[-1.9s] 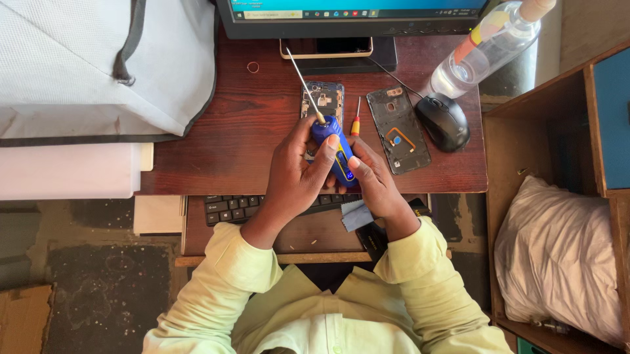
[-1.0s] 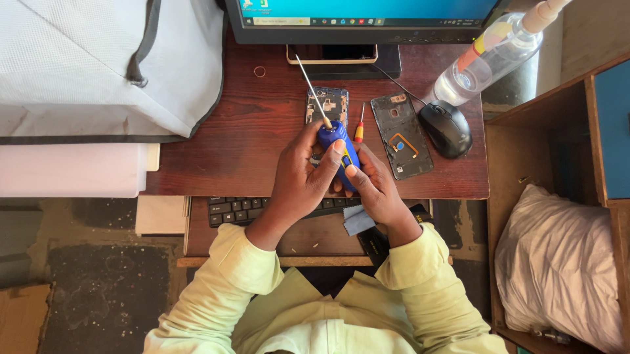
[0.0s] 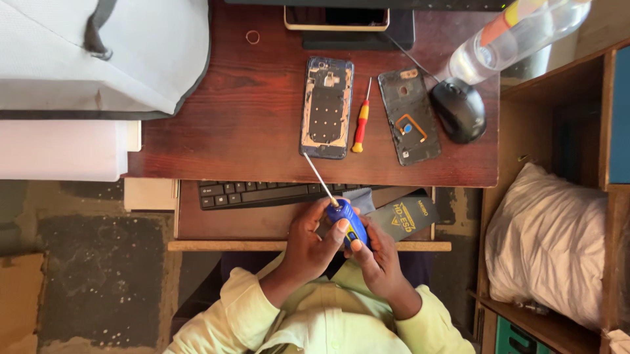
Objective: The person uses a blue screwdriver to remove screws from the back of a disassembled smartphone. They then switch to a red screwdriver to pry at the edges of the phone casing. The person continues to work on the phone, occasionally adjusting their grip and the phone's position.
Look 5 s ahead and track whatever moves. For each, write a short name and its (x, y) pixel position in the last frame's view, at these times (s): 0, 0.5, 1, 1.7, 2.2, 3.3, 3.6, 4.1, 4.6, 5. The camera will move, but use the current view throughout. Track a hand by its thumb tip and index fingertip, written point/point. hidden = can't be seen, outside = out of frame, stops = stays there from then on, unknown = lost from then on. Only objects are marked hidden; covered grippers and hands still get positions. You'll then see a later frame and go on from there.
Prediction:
blue electric screwdriver: (345, 216) (349, 210) (347, 211) (343, 211) (337, 207) (370, 203) (370, 211) (370, 215) (375, 213) (349, 233)
disassembled smartphone: (327, 107) (327, 107) (327, 107) (327, 107) (327, 107) (327, 107) (327, 107) (325, 85) (291, 81) (275, 120)
left hand: (346, 222)/(346, 206) (351, 216)/(347, 197) (350, 214)/(347, 200) (346, 215)/(342, 198) (339, 210)/(338, 194) (316, 152)/(303, 148) (339, 109)/(297, 67) (331, 109)/(291, 62) (292, 92)/(290, 69) (239, 117)/(295, 93)
right hand: (354, 243)/(348, 214) (361, 235)/(349, 216) (360, 234)/(348, 217) (356, 235)/(345, 216) (346, 235)/(334, 220) (380, 211)/(368, 199) (381, 213)/(367, 206) (380, 215)/(365, 206) (384, 212)/(365, 198) (349, 244)/(344, 219)

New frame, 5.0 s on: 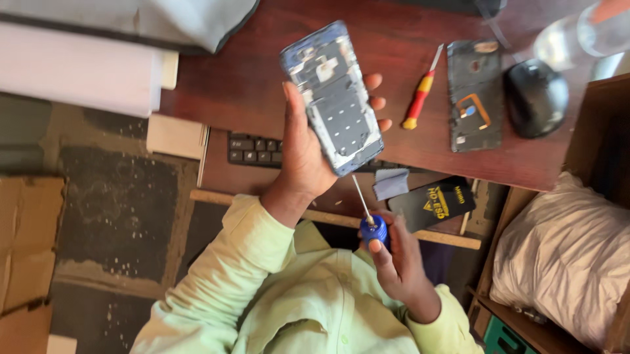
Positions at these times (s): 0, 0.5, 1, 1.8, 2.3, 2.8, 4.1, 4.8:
blue electric screwdriver: (374, 231) (368, 231) (370, 228) (372, 226) (379, 220) (376, 221) (383, 218) (393, 214)
disassembled smartphone: (332, 97) (319, 96) stops
left hand: (286, 85)/(352, 69) (268, 95)/(340, 65) (264, 95)/(337, 66) (262, 97)/(336, 68) (262, 95)/(337, 68) (261, 95)/(335, 67) (258, 90)/(333, 66) (258, 87)/(333, 66)
right hand: (373, 243)/(372, 215) (364, 240)/(370, 215) (364, 237)/(371, 213) (365, 234)/(373, 211) (372, 228)/(382, 207) (370, 229)/(377, 207) (374, 226)/(384, 204) (384, 221)/(396, 199)

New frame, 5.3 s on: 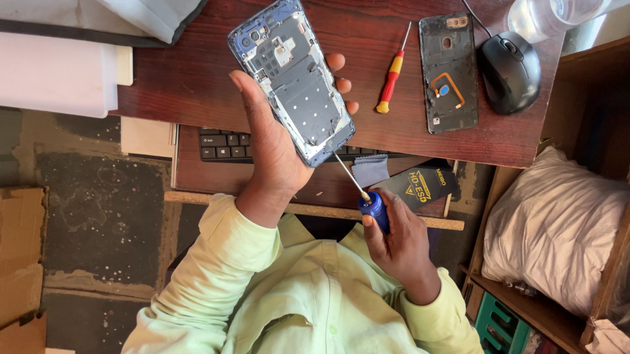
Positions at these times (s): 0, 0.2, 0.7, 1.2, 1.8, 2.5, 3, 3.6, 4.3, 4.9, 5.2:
blue electric screwdriver: (372, 206) (378, 201) (380, 200) (386, 201) (389, 199) (389, 197) (402, 202) (407, 204) (407, 198) (410, 195) (417, 195)
disassembled smartphone: (291, 83) (290, 83) (295, 81) (296, 80) (300, 82) (305, 88) (319, 94) (321, 97) (324, 102) (325, 107) (329, 108)
left hand: (229, 80)/(309, 52) (228, 80)/(308, 52) (233, 78)/(314, 52) (232, 70)/(315, 47) (236, 71)/(318, 43) (244, 72)/(325, 51) (264, 52)/(347, 58) (267, 51)/(350, 61) (271, 54)/(353, 68) (274, 58)/(352, 78) (278, 61)/(355, 81)
right hand: (366, 214)/(378, 189) (371, 210)/(383, 186) (373, 208)/(383, 185) (379, 208)/(389, 185) (382, 207)/(393, 183) (383, 206)/(394, 182) (391, 210)/(407, 182) (397, 212)/(412, 183) (398, 207)/(412, 176) (402, 203)/(417, 171) (408, 202)/(424, 170)

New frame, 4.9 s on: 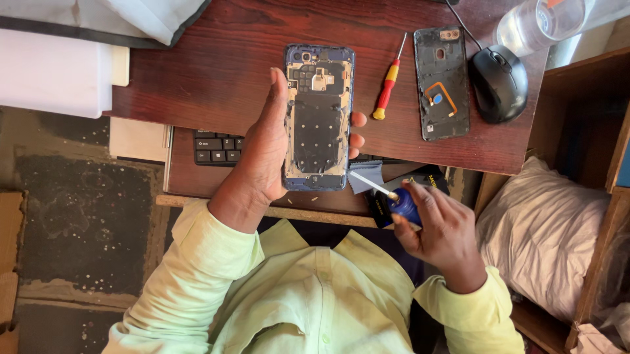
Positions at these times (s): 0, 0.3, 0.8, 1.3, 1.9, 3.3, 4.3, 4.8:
blue electric screwdriver: (402, 203) (409, 202) (404, 199) (405, 193) (403, 194) (405, 187) (412, 193) (417, 197)
disassembled smartphone: (318, 117) (322, 118) (323, 121) (321, 120) (322, 128) (324, 135) (323, 138) (323, 141)
left hand: (266, 70)/(344, 88) (271, 72)/(348, 92) (277, 79)/(349, 91) (273, 79)/(344, 91) (275, 86)/(345, 98) (334, 136)/(349, 117) (329, 134)/(348, 121) (331, 138)/(347, 131)
right hand: (394, 210)/(408, 179) (400, 209)/(415, 178) (394, 210)/(409, 178) (398, 205)/(412, 172) (395, 204)/(411, 173) (396, 198)/(412, 166) (403, 200)/(419, 169) (406, 205)/(422, 173)

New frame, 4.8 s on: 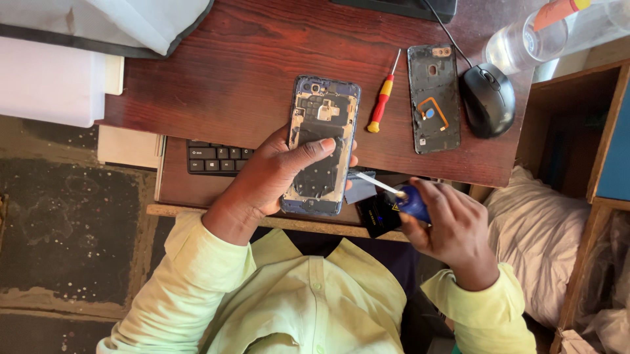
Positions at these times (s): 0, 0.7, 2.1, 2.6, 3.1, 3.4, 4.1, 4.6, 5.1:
blue electric screwdriver: (411, 201) (405, 186) (404, 184) (406, 182) (408, 181) (404, 187) (413, 188) (417, 191) (411, 199)
disassembled smartphone: (321, 145) (324, 147) (323, 150) (323, 152) (322, 152) (323, 154) (325, 154) (324, 155) (321, 159)
left hand: (329, 142)/(344, 135) (333, 150)/(346, 137) (332, 152)/(344, 140) (333, 155)/(345, 145) (331, 155)/(344, 145) (334, 154)/(346, 143) (335, 153)/(347, 140) (338, 155)/(346, 139) (333, 147)/(342, 139)
right hand: (400, 209)/(417, 177) (395, 195)/(411, 163) (393, 192)/(409, 162) (396, 191)/(413, 160) (399, 193)/(415, 160) (397, 201)/(414, 167) (405, 198)/(422, 167) (408, 201)/(426, 168) (402, 208)/(419, 176)

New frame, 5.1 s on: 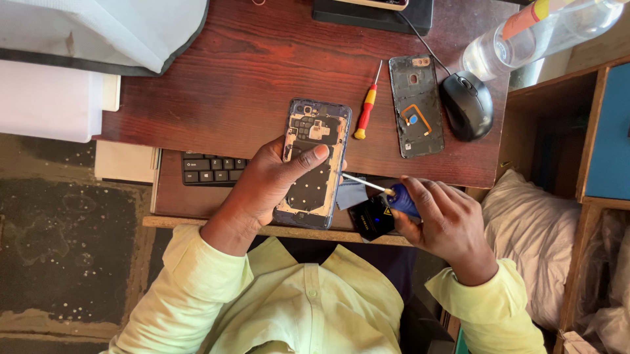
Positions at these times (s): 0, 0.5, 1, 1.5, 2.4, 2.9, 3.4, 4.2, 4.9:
blue electric screwdriver: (401, 199) (398, 201) (379, 230) (383, 224) (383, 227) (384, 225) (388, 217) (393, 211) (397, 206)
disassembled smartphone: (311, 164) (318, 169) (319, 180) (331, 191) (317, 184) (314, 182) (318, 186) (320, 192) (321, 196)
left hand: (321, 152)/(330, 144) (328, 161)/(331, 146) (334, 172)/(333, 157) (345, 182)/(345, 171) (334, 176)/(330, 160) (331, 175)/(329, 159) (336, 179)/(332, 159) (341, 186)/(340, 169) (340, 190)/(341, 171)
right hand: (393, 207)/(407, 175) (389, 206)/(405, 178) (370, 237)/(385, 213) (375, 232)/(389, 209) (375, 234)/(389, 210) (375, 233)/(389, 207) (379, 224)/(395, 198) (384, 219)/(399, 191) (390, 215)/(403, 187)

